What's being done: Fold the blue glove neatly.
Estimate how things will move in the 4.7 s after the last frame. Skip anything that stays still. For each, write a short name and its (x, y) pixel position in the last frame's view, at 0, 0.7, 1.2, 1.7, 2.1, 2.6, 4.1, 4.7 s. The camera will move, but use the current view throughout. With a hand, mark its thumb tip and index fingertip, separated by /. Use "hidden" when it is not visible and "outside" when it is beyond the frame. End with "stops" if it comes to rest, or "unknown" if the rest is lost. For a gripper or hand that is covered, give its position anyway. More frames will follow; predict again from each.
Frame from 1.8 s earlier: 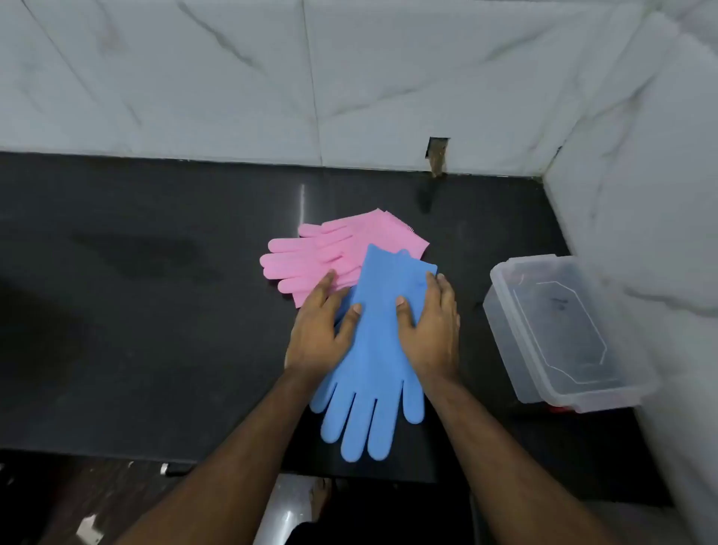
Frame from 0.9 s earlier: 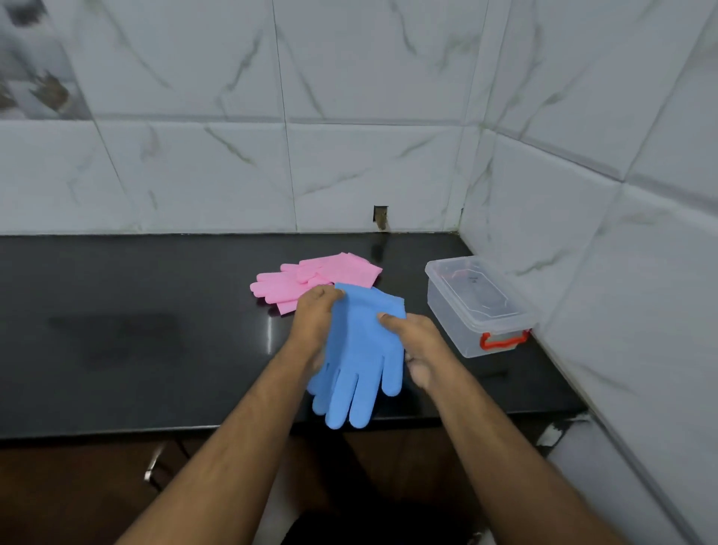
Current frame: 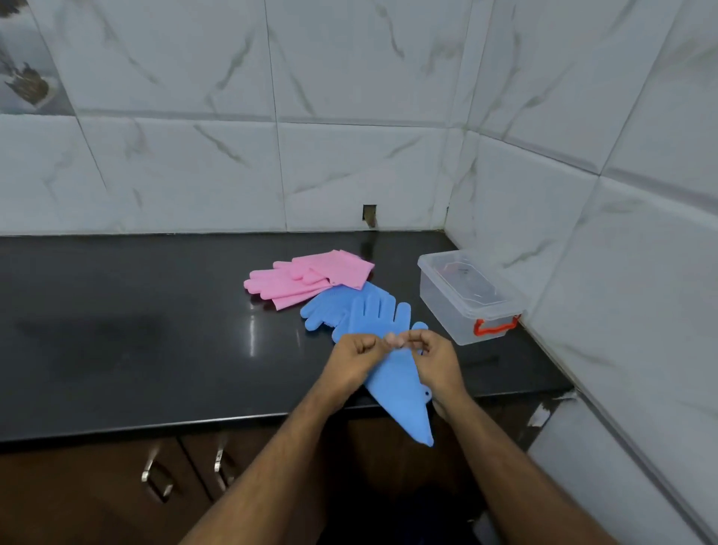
blue rubber glove: (390, 365) (393, 373) (379, 361) (383, 366) (393, 362) (409, 355) (405, 400) (405, 400)
blue rubber glove: (334, 303) (336, 295) (277, 315) (274, 321) (274, 321) (265, 316) (366, 345) (385, 344)
left hand: (394, 331)/(383, 366) (348, 314)/(351, 312) (236, 330)/(246, 314) (356, 344)/(347, 325) (366, 345)/(358, 334) (310, 318)/(306, 320) (322, 299)/(376, 308) (395, 333)/(393, 318)
right hand: (398, 345)/(399, 345) (413, 338)/(395, 320) (383, 319)/(369, 306) (389, 331)/(390, 315) (410, 320)/(395, 310) (355, 319)/(349, 323) (391, 345)/(372, 340) (402, 340)/(402, 330)

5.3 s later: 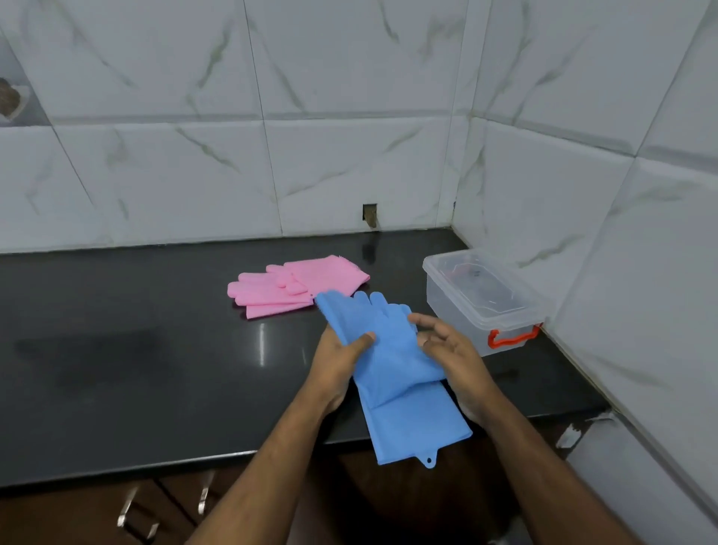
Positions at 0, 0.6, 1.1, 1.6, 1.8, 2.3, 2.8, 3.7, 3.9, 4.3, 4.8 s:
blue rubber glove: (415, 425) (373, 423) (374, 423) (374, 425) (374, 426) hidden hidden hidden hidden hidden hidden
blue rubber glove: (387, 351) (409, 382) (399, 377) (397, 380) (398, 379) (395, 380) (396, 381) (328, 386) (327, 376) (326, 376) (332, 361)
left hand: (375, 335)/(366, 314) (375, 336)/(367, 306) (364, 337)/(330, 292) (360, 340)/(330, 297) (358, 341)/(336, 303) (342, 335)/(327, 310) (351, 325)/(339, 346) (260, 349)/(222, 321) (255, 339)/(220, 311) (258, 337)/(229, 322) (245, 332)/(239, 329)
right hand: (418, 336)/(409, 322) (414, 348)/(412, 322) (405, 340)/(412, 315) (414, 338)/(416, 311) (418, 335)/(420, 319) (430, 336)/(426, 326) (411, 338)/(420, 342) (339, 342)/(350, 347) (342, 336)/(352, 343) (340, 335)/(355, 336) (352, 329)/(348, 323)

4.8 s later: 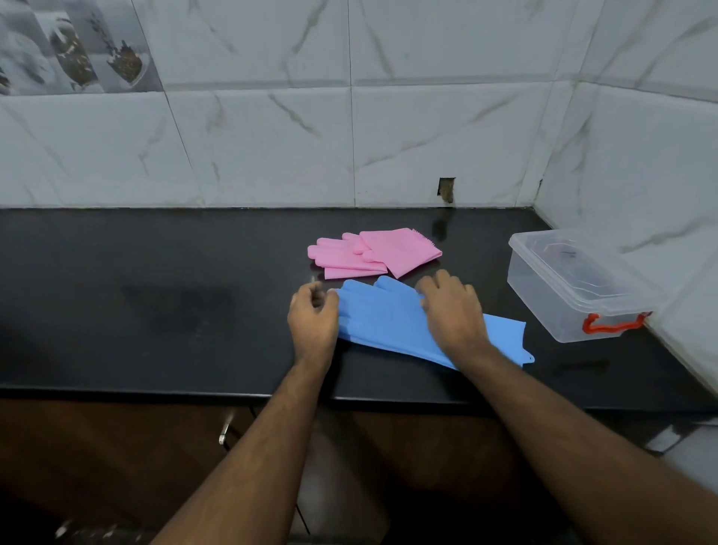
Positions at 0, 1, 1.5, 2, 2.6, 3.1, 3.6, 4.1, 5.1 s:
blue rubber glove: hidden (462, 371) (459, 367) (459, 369) (464, 367) (464, 363) (462, 360) (461, 357) (441, 335)
blue rubber glove: (413, 326) (432, 326) (428, 324) (427, 328) (433, 326) (442, 326) (430, 327) (427, 323) (414, 318)
left hand: (330, 290)/(323, 287) (345, 282)/(330, 304) (334, 279)/(331, 294) (337, 276)/(337, 281) (337, 280)/(340, 296) (351, 286)/(348, 295) (425, 351)/(421, 315) (415, 349)/(409, 338) (414, 332)/(400, 299)
right hand: (431, 298)/(426, 292) (370, 317)/(373, 314) (355, 335)/(352, 326) (356, 336)/(351, 326) (375, 323)/(379, 305) (380, 327)/(385, 310) (432, 379)/(451, 348) (415, 385)/(447, 349) (429, 321)/(462, 308)

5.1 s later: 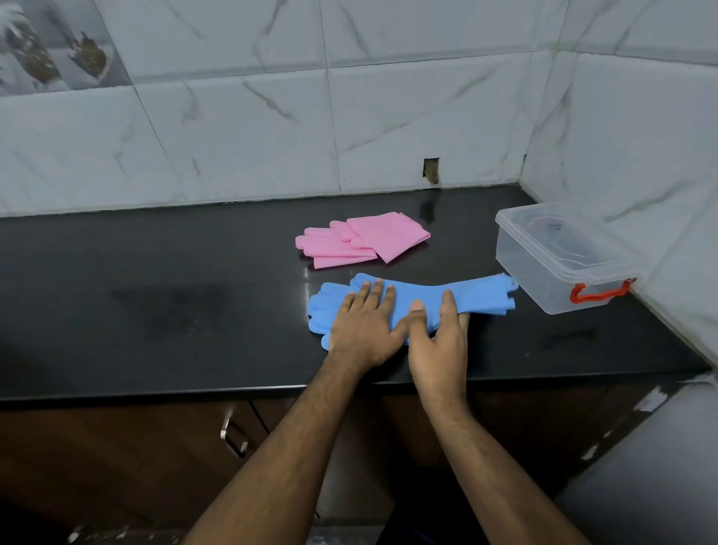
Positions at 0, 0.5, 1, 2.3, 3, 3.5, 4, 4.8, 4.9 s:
blue rubber glove: (432, 315) (382, 279) (366, 289) (466, 296) (403, 294) (405, 307) (410, 292) (375, 307) (370, 309)
blue rubber glove: (404, 300) (318, 300) (339, 333) (374, 312) (321, 302) (326, 305) (382, 324) (363, 334) (361, 336)
left hand: (405, 314)/(389, 282) (368, 293)/(375, 290) (291, 266)/(320, 262) (441, 307)/(433, 281) (390, 263)/(379, 284) (400, 278)/(391, 282) (409, 243)/(396, 256) (343, 276)/(337, 282) (338, 279)/(332, 285)
right hand: (418, 301)/(451, 286) (343, 315)/(344, 294) (332, 344)/(338, 331) (438, 315)/(459, 298) (359, 342)/(364, 304) (429, 298)/(435, 286) (451, 266)/(421, 260) (395, 268)/(414, 293) (393, 270)/(404, 295)

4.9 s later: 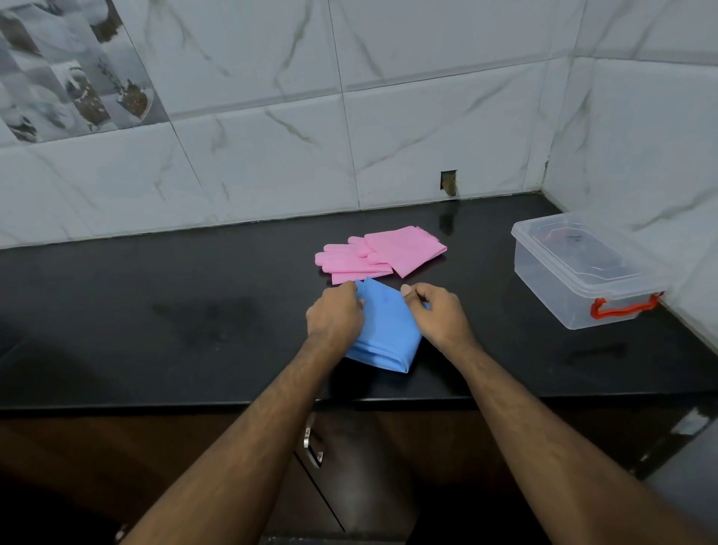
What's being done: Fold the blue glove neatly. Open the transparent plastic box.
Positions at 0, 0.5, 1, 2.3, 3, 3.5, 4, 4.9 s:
blue rubber glove: (385, 325) (383, 324) (371, 319) (384, 326) (354, 324) (321, 324) (329, 327) (329, 327)
blue rubber glove: (377, 352) (376, 351) (363, 344) (353, 296) (325, 298) (317, 314) (325, 317) (325, 317)
left hand: (354, 296)/(349, 302) (352, 303)/(343, 303) (347, 298)/(342, 277) (376, 314)/(378, 296) (347, 318)/(350, 303) (381, 316)/(383, 298) (466, 327)/(458, 302) (525, 307)/(502, 274)
right hand: (407, 287)/(418, 311) (409, 295)/(406, 294) (374, 340)/(378, 300) (382, 312)/(388, 321) (362, 325)/(381, 312) (401, 327)/(406, 315) (487, 349)/(496, 328) (546, 328)/(612, 293)

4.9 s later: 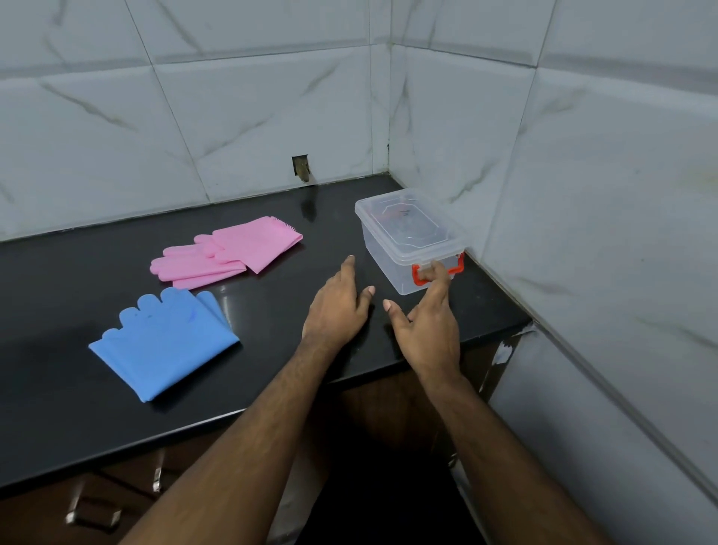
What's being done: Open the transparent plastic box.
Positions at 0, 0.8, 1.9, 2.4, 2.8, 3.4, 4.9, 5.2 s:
transparent plastic box with red handles: (409, 247) (314, 283) (286, 289) stops
transparent plastic lid: (411, 225) (313, 258) (279, 265) (273, 261) (292, 276) (409, 325) (439, 277) (418, 274)
left hand: (371, 285)/(349, 256) (271, 274)/(249, 271) (235, 299)/(222, 298) (225, 298)/(210, 295) (244, 332)/(240, 333) (331, 345)/(325, 320) (375, 316)/(386, 312) (370, 319)/(384, 313)
right hand: (386, 302)/(431, 260) (346, 285)/(368, 242) (337, 270)/(343, 243) (337, 278)/(347, 241) (366, 279)/(365, 255) (504, 322)/(475, 302) (457, 329)/(435, 315) (453, 319)/(429, 310)

